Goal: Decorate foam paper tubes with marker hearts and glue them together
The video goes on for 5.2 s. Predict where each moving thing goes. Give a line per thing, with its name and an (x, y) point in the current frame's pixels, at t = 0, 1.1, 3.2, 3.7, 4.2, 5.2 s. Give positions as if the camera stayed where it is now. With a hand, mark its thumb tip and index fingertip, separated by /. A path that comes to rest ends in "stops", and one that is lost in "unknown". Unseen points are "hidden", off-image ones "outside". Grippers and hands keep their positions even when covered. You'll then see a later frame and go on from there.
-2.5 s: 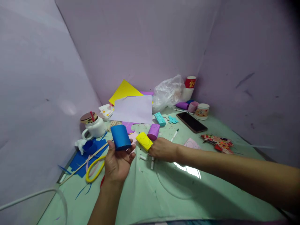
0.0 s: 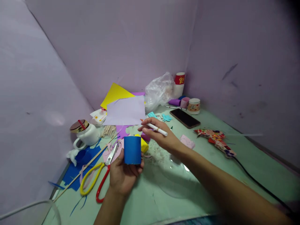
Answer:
blue foam tube: (133, 150) (136, 151) hidden hidden (127, 153) (142, 153)
white marker with red tip: (155, 128) (155, 135) outside (207, 98) (160, 110) (166, 108)
left hand: (125, 149)/(137, 149) (143, 154)/(136, 147) unknown
right hand: (144, 129)/(143, 126) (147, 137)/(144, 132) outside/(282, 96) (198, 104)/(196, 107) (160, 113)/(161, 111) (160, 116)/(157, 116)

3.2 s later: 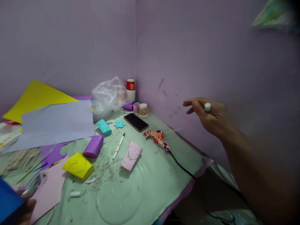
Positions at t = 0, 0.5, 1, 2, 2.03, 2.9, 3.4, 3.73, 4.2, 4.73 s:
blue foam tube: hidden hidden (47, 196) (74, 187) (74, 186) (84, 188) (67, 190) (65, 191) (44, 201) (32, 205)
white marker with red tip: (207, 108) (148, 105) (114, 117) (111, 117) (111, 117) (89, 166) (101, 149) (99, 150) (98, 149) (91, 159)
turquoise foam heart cutout: (120, 124) (120, 124) (120, 124) (103, 130) (104, 129) (78, 189) (49, 202) (43, 200) (23, 202) (9, 207)
right hand: (191, 102)/(183, 105) (142, 110)/(142, 113) (114, 121)/(115, 119) (105, 127)/(101, 127) (107, 127)/(103, 128) (84, 177)/(76, 178) (81, 157)/(78, 160) (81, 160)/(79, 164) (83, 158)/(78, 162) (74, 171)/(70, 175)

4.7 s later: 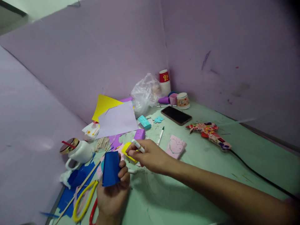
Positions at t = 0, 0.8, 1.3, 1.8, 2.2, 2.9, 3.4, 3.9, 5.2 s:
blue foam tube: (111, 169) (131, 167) (131, 176) (127, 170) stops
white marker with red tip: (138, 146) (141, 147) (144, 153) (140, 152) (137, 158) (140, 153) (140, 153) (140, 154) (140, 150)
turquoise foam heart cutout: (103, 166) (133, 165) (132, 166) (131, 168) (129, 167) (127, 167) stops
left hand: (114, 168)/(117, 156) (125, 170)/(127, 158) (128, 194)/(127, 162) (117, 175)/(124, 160) (125, 171)/(128, 157) (124, 171)/(124, 155) (126, 171)/(124, 156) (123, 173)/(125, 159) (125, 169)/(124, 160)
right hand: (129, 153)/(127, 155) (133, 164)/(128, 155) (138, 173)/(143, 164) (128, 170)/(126, 154) (131, 167)/(125, 151) (129, 164)/(131, 160) (127, 167)/(127, 149) (126, 169)/(127, 155) (127, 171)/(125, 158)

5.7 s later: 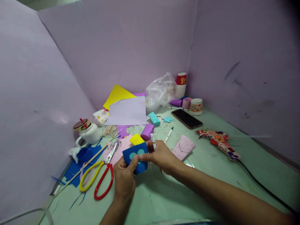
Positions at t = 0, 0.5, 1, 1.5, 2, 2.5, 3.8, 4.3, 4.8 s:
blue foam tube: (136, 158) (138, 158) (138, 158) (137, 160) (140, 161) stops
white marker with red tip: (154, 143) (157, 148) (156, 141) (155, 140) (169, 143) (162, 145) (158, 147) (159, 143) (161, 142)
turquoise foam heart cutout: (137, 156) (139, 155) (138, 156) (137, 157) (141, 158) stops
left hand: (140, 153)/(138, 152) (141, 156)/(139, 152) (143, 157)/(141, 153) (142, 157)/(137, 154) (145, 159)/(142, 156) (146, 159)/(143, 156) (148, 160)/(145, 159) (148, 160)/(144, 158) (146, 159)/(143, 156)
right hand: (139, 158)/(141, 152) (140, 158)/(144, 151) (140, 153)/(142, 152) (141, 146)/(143, 145) (168, 129)/(160, 145) (152, 148)/(151, 149) (149, 151)/(148, 152) (151, 147)/(150, 149) (152, 146)/(152, 148)

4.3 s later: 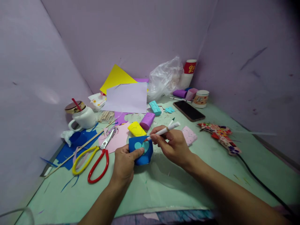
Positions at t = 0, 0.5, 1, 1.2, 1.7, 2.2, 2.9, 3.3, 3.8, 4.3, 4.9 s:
white marker with red tip: (162, 132) (164, 131) (164, 133) (164, 133) (162, 136) stops
right hand: (152, 135)/(151, 138) (154, 134)/(153, 136) (153, 137)/(152, 138) (153, 138)/(151, 139) (151, 140)/(151, 142) (149, 143)/(148, 145) (152, 139)/(151, 142) (152, 138)/(150, 140) stops

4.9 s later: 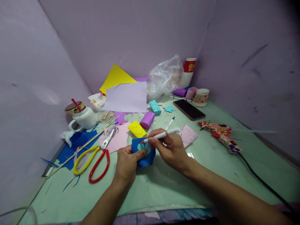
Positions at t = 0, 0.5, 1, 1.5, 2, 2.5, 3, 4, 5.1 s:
white marker with red tip: (161, 136) (159, 137) (156, 139) (157, 136) (159, 140) (165, 137) (163, 166) (161, 166) (165, 166)
turquoise foam heart cutout: (144, 148) (144, 149) (142, 148) (144, 149) (147, 156) (144, 153) (141, 151) stops
left hand: (150, 149)/(146, 149) (151, 151)/(146, 150) (151, 150)/(146, 150) (149, 150)/(146, 148) (147, 150)/(144, 152) (142, 150)/(140, 152) (140, 149)/(135, 153) stops
right hand: (150, 139)/(149, 139) (148, 140)/(148, 141) (147, 144)/(145, 143) (147, 146)/(149, 131) (148, 151)/(149, 139) (151, 138)/(154, 132) (152, 167)/(142, 164) (153, 165)/(149, 167) (156, 166)/(151, 167)

